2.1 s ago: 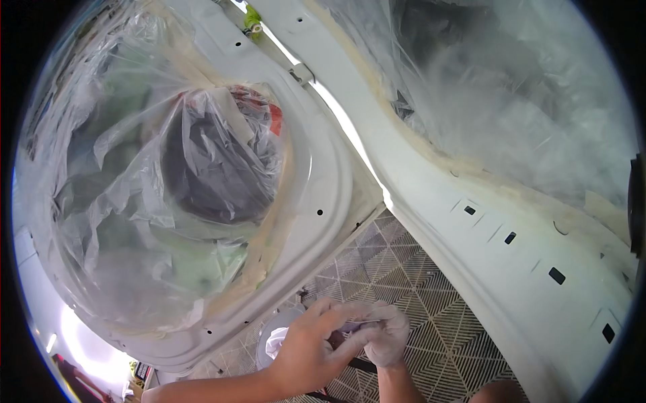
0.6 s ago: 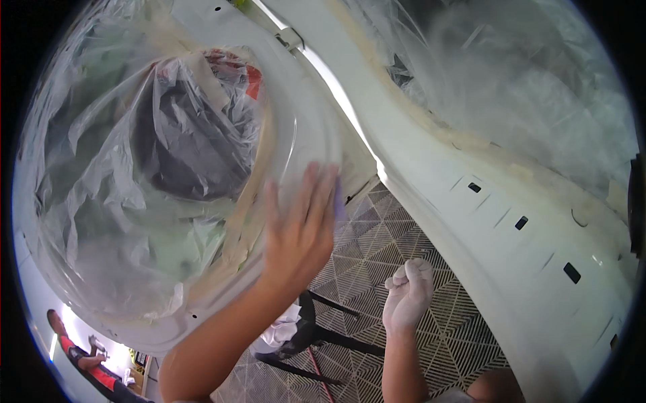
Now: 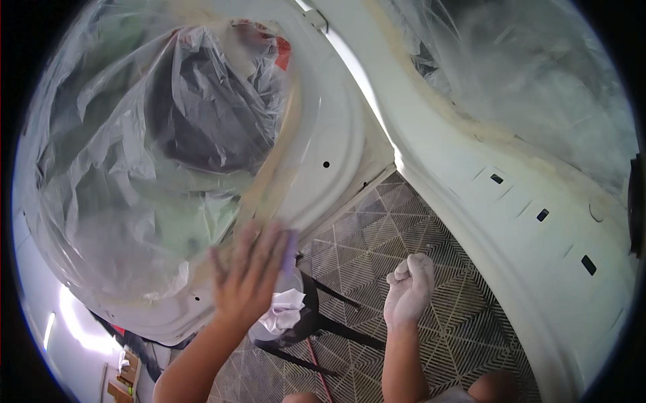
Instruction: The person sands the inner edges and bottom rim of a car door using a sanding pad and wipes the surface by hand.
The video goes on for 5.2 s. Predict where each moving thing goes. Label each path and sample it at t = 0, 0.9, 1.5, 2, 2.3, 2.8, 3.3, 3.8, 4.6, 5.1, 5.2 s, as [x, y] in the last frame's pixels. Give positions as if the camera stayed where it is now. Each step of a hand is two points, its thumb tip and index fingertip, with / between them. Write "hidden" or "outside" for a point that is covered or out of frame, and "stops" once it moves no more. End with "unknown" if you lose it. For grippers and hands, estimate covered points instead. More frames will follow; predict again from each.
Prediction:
purple sanding pad: [290, 251] [255, 294] [263, 328] [286, 311] [327, 227] [298, 263] [334, 233] [322, 230] [311, 241] hidden hidden
left hand: [269, 261]/[277, 231] [253, 278]/[265, 251] [253, 326]/[254, 302] [289, 351]/[281, 330] outside outside outside outside [344, 366]/[345, 361] [370, 358]/[373, 352] [372, 355]/[376, 348]
right hand: [416, 257]/[415, 259] [407, 262]/[406, 264] [295, 324]/[292, 312] [299, 316]/[300, 315] [322, 236]/[310, 232] [304, 266]/[298, 250] [328, 234]/[321, 224] [305, 251]/[302, 244] [301, 250]/[304, 238] [278, 279]/[275, 271] [256, 299]/[251, 292]

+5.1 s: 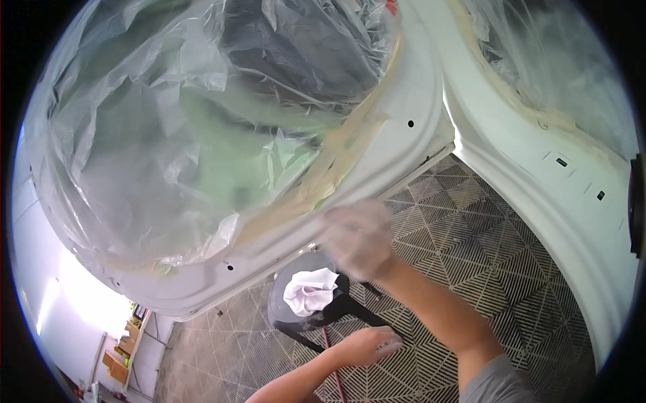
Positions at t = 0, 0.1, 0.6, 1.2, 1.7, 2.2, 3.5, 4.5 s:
purple sanding pad: hidden hidden hidden [330, 215] [318, 224] [258, 267] [443, 164] [377, 199]
left hand: [399, 348]/[401, 342] [402, 344]/[404, 337] [399, 343]/[401, 334] [383, 362]/[388, 354] [384, 362]/[389, 351] [391, 363]/[396, 351] [375, 355]/[374, 349] [369, 357]/[371, 349]
right hand: [326, 250]/[326, 241] [296, 273]/[293, 265] [330, 245]/[326, 239] [329, 248]/[323, 240] [307, 261]/[294, 250] [268, 296]/[252, 291] [450, 174]/[454, 160] [367, 178]/[374, 185]

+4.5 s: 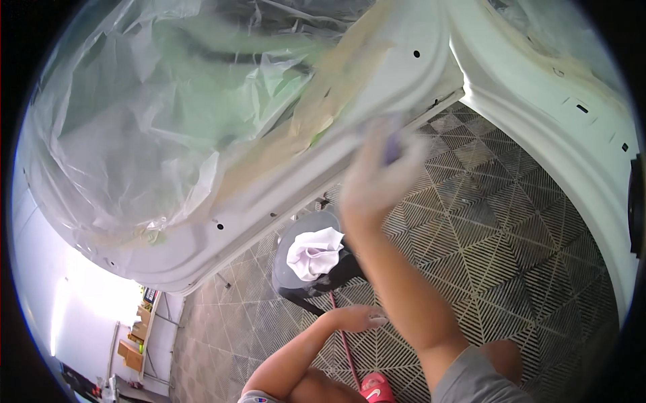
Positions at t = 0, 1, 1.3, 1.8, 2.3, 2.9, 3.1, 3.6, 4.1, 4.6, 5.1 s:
purple sanding pad: [389, 144] [323, 199] [275, 232] [300, 222] [310, 206] [315, 204] [344, 187] [401, 143] [400, 138] [376, 170] [268, 229]
left hand: [383, 324]/[385, 315] [382, 323]/[391, 312] [376, 323]/[384, 312] [374, 325]/[382, 312] [386, 327]/[392, 315] [393, 324]/[401, 311] [396, 322]/[405, 311] [395, 316]/[400, 308] [400, 316]/[407, 305] [395, 316]/[399, 308] [390, 322]/[397, 306]
right hand: [376, 122]/[384, 130] [308, 177]/[321, 187] [268, 206]/[279, 219] [282, 201]/[294, 204] [290, 184]/[306, 188] [296, 192]/[315, 184] [328, 172]/[337, 169] [382, 127]/[394, 126] [370, 130]/[380, 142] [361, 147]/[369, 152] [253, 229]/[258, 223]

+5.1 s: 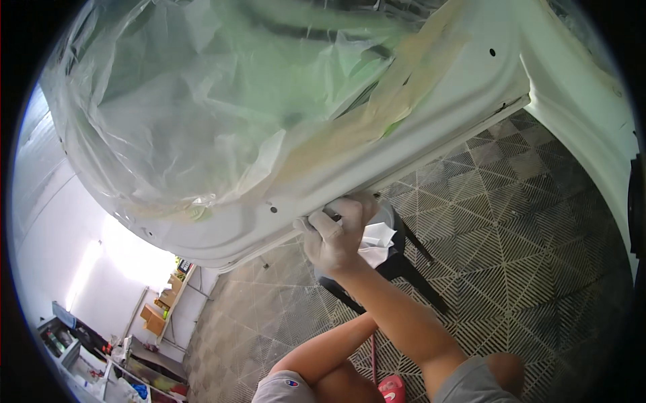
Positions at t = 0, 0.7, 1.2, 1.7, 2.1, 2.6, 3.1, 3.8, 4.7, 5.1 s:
purple sanding pad: [321, 217] [300, 222] [412, 178] [511, 118] [415, 175] [491, 87] [483, 108] [516, 92] [463, 155] [426, 127]
left hand: [422, 328]/[432, 312] [414, 324]/[420, 314] [422, 327]/[425, 320] [424, 324]/[423, 319] [428, 330]/[433, 321] [436, 335]/[447, 318] [412, 312]/[436, 275] [426, 278]/[430, 241] [462, 178]/[459, 163] [411, 272]/[412, 243]
right hand: [304, 214]/[312, 208] [313, 209]/[317, 215] [406, 164]/[409, 167] [501, 97]/[500, 109] [399, 144]/[412, 157] [503, 101]/[503, 73] [482, 134]/[498, 97] [521, 113]/[525, 91] [461, 181]/[483, 146] [426, 147]/[446, 116]

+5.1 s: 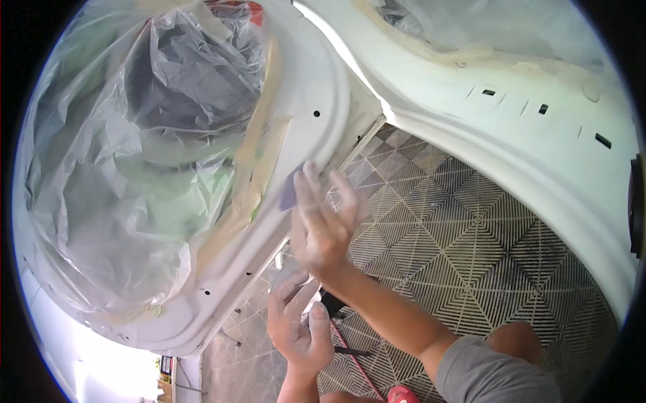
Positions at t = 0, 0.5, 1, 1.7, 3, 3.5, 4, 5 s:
purple sanding pad: [291, 190] [336, 159] [307, 213] [270, 230] [287, 190] [274, 212] [281, 214] [243, 259]
left hand: [320, 304]/[313, 282] [301, 323]/[296, 306] [315, 330]/[313, 314] [354, 338]/[354, 329] [390, 332]/[392, 321] [413, 324]/[417, 314] [399, 328]/[400, 319] [384, 329]/[387, 320]
right hand: [298, 205]/[302, 175] [347, 169]/[345, 151] [314, 215]/[301, 207] [293, 247]/[275, 241] [288, 231]/[287, 228] [296, 238]/[289, 233] [297, 242]/[291, 236] [261, 278]/[258, 276]

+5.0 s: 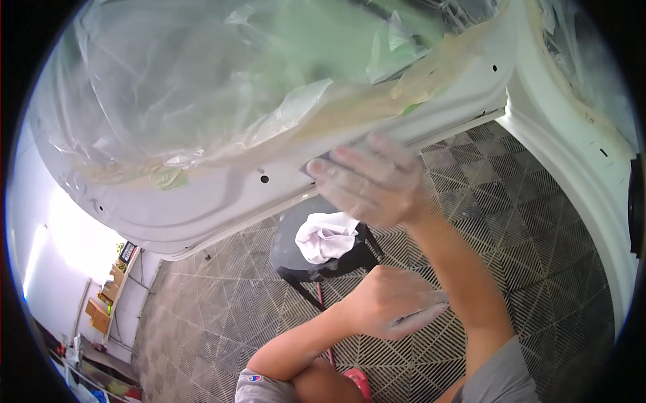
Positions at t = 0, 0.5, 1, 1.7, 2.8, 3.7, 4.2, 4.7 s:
purple sanding pad: [321, 162] [398, 137] [301, 176] hidden [534, 106] [489, 110] [456, 114] [451, 113]
left hand: [437, 306]/[445, 297] [431, 297]/[438, 287] [445, 305]/[452, 295] [449, 300]/[457, 292] [404, 188]/[386, 144] [303, 224]/[303, 211] [282, 222]/[291, 200] [255, 235]/[261, 214]
right hand: [329, 195]/[331, 190] [379, 161]/[380, 159] [306, 221]/[302, 215] [314, 228]/[306, 221] [536, 103]/[538, 87] [452, 132]/[461, 116] [436, 122]/[473, 100] [389, 123]/[486, 115]

